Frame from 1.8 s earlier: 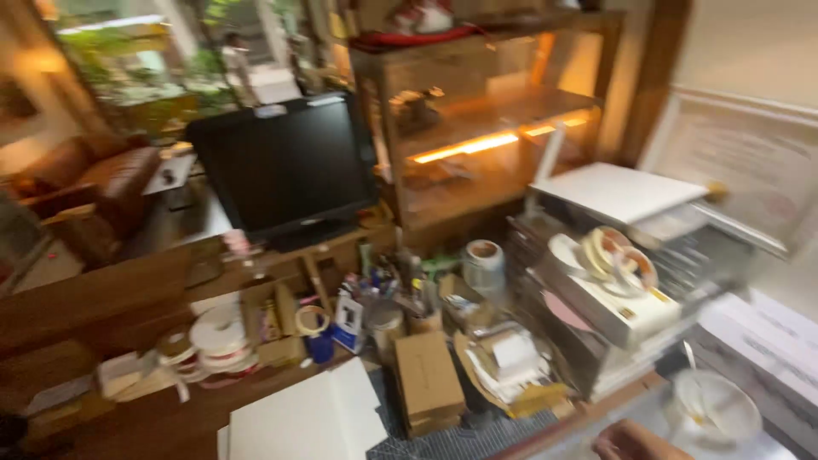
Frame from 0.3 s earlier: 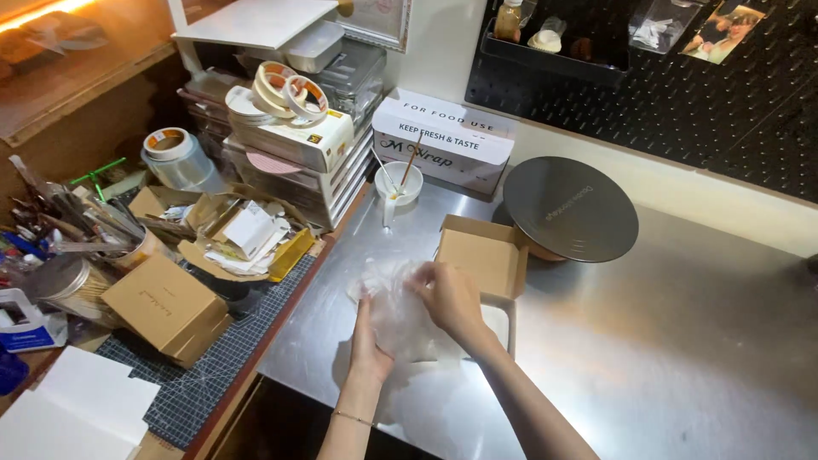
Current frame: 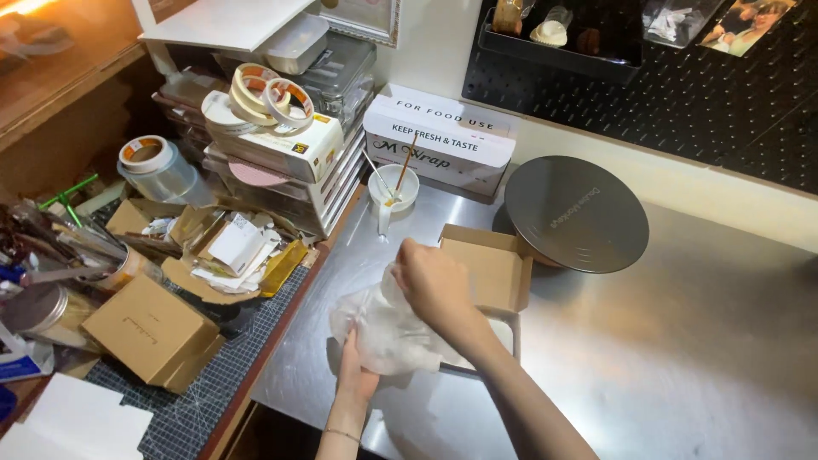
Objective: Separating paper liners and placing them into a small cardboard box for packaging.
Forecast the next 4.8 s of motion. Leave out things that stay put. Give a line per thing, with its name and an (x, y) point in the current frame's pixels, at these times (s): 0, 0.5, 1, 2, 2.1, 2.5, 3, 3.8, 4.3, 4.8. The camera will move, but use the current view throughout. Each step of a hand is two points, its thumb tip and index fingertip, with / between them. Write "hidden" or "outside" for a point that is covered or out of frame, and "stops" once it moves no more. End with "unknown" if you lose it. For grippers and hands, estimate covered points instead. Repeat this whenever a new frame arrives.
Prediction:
clear plastic bag of gloves: (377, 335) (375, 298) (365, 282) stops
translucent plastic glove: (409, 313) (478, 304) (534, 335) (545, 356) (519, 340) (477, 341) (447, 310) (593, 347) (447, 305) (435, 334)
translucent plastic glove: hidden hidden (468, 260) (423, 281) (421, 312) hidden hidden (434, 315) hidden hidden
left hand: (351, 323)/(363, 317) (376, 268)/(372, 226) (479, 269)/(456, 267) (395, 246)/(408, 269) (415, 258)/(423, 266) (445, 282)/(455, 288) (426, 301)/(423, 287) (419, 292)/(422, 287) (419, 312)/(427, 308) (423, 315)/(425, 307)
right hand: (397, 269)/(409, 268) (495, 275)/(494, 284) (577, 346)/(578, 329) (577, 376)/(566, 364) (555, 412)/(549, 370) (469, 304)/(462, 307) (520, 292)/(492, 301) (630, 355)/(644, 342) (493, 322)/(502, 301) (464, 336)/(472, 326)

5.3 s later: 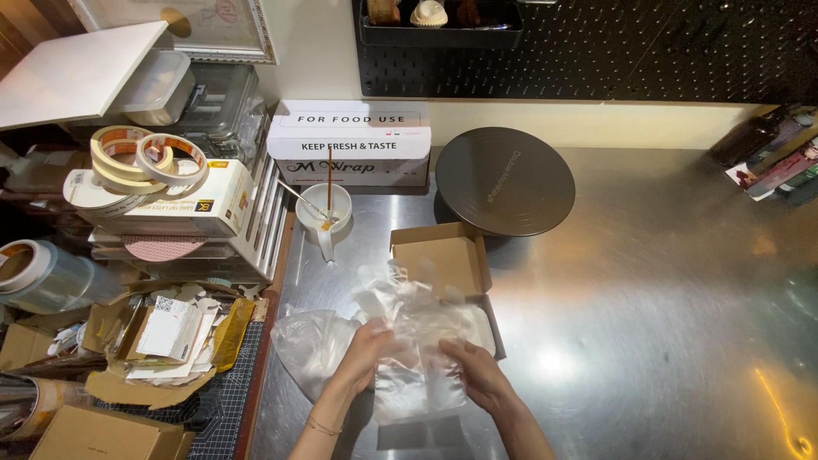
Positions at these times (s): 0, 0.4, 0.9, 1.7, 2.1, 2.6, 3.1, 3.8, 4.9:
translucent plastic glove: (415, 351) (407, 339) (377, 379) (449, 336) (487, 319) (467, 279) (448, 388) (448, 333) (465, 346)
small brown cardboard box: (444, 275) (444, 275) (444, 275) (444, 275) (444, 275) (444, 275) (444, 275) (444, 275) (451, 303)
left hand: (391, 332)/(393, 326) (345, 384)/(390, 372) (365, 383)/(370, 347) (318, 367)/(333, 364) (450, 320)/(454, 318) (445, 314)/(448, 309) (441, 376)/(434, 367) (459, 366)/(452, 365) (404, 295)/(399, 291)
right hand: (439, 344)/(434, 346) (427, 367)/(429, 359) (494, 324)/(426, 345) (508, 288)/(517, 310) (518, 272)/(499, 246) (470, 314)/(463, 330) (480, 390)/(478, 399) (470, 346)/(479, 341) (500, 274)/(511, 262)

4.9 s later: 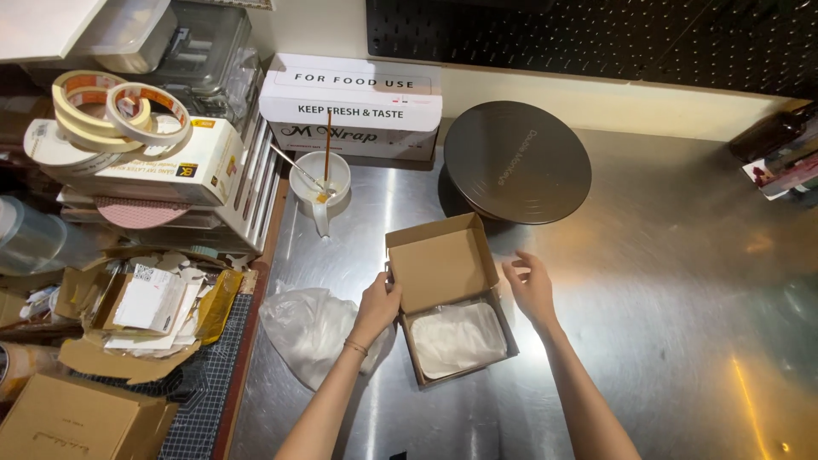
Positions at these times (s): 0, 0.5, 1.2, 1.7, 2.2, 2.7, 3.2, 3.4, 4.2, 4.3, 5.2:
clear plastic bag of gloves: (313, 332) (306, 348) outside hidden hidden outside outside hidden hidden hidden hidden
slim white candle box: hidden hidden hidden hidden hidden hidden hidden outside hidden hidden (420, 459)
left hand: (399, 283)/(394, 276) (288, 335)/(267, 364) outside outside outside outside outside outside outside outside outside/(416, 459)
right hand: (502, 267)/(514, 255) (366, 343)/(367, 315) outside outside outside outside outside outside outside outside outside/(487, 453)

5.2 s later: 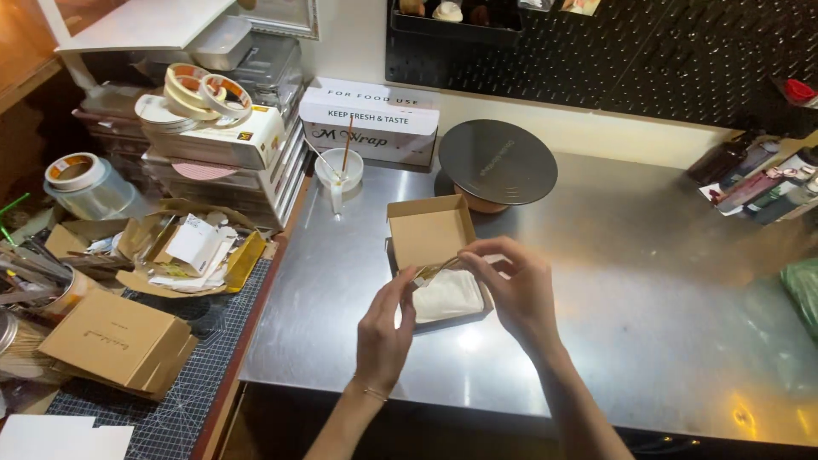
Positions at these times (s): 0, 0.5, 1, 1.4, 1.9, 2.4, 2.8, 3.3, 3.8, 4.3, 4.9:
slim white candle box: (417, 279) (379, 326) (185, 418) outside outside outside outside outside outside outside outside
thin gold candles: (441, 266) (483, 259) (433, 290) (442, 286) stops
left hand: (408, 296)/(414, 270) (381, 327)/(355, 297) (208, 421)/(183, 406) outside outside outside outside outside outside outside outside
right hand: (461, 259)/(461, 258) (519, 253)/(514, 258) (411, 286)/(413, 278) outside outside outside unknown

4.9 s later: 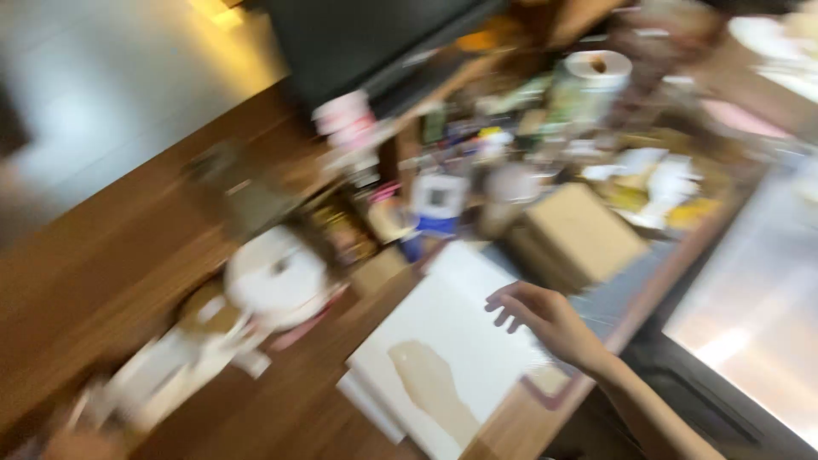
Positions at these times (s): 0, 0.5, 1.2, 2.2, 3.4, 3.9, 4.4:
left hand: (151, 370)/(140, 374) (578, 362)/(578, 355) outside outside outside outside outside
right hand: (505, 296)/(494, 303) outside outside outside outside outside outside

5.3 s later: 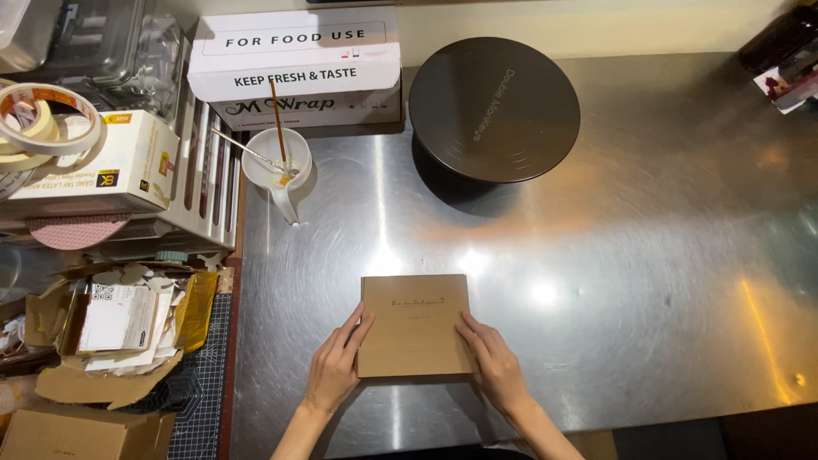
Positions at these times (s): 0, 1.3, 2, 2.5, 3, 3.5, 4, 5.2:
translucent plastic glove: hidden (431, 315) (420, 330) hidden hidden hidden hidden hidden
small brown cardboard box: (414, 326) (419, 309) (419, 317) (417, 325) (414, 326) (404, 272) (408, 255) (416, 341)
left hand: (346, 352)/(368, 318) (402, 312)/(410, 308) (367, 320)/(343, 298) (351, 365)/(370, 319) (379, 381)/(380, 337) (348, 286)/(352, 262) (358, 244)/(345, 243) (380, 331)/(356, 320)
right hand: (476, 347)/(462, 326) (484, 279)/(462, 259) (493, 293)/(468, 275) (482, 352)/(466, 315) (467, 360)/(464, 323) (464, 263)/(460, 234) (457, 244)/(451, 237) (489, 349)/(481, 350)

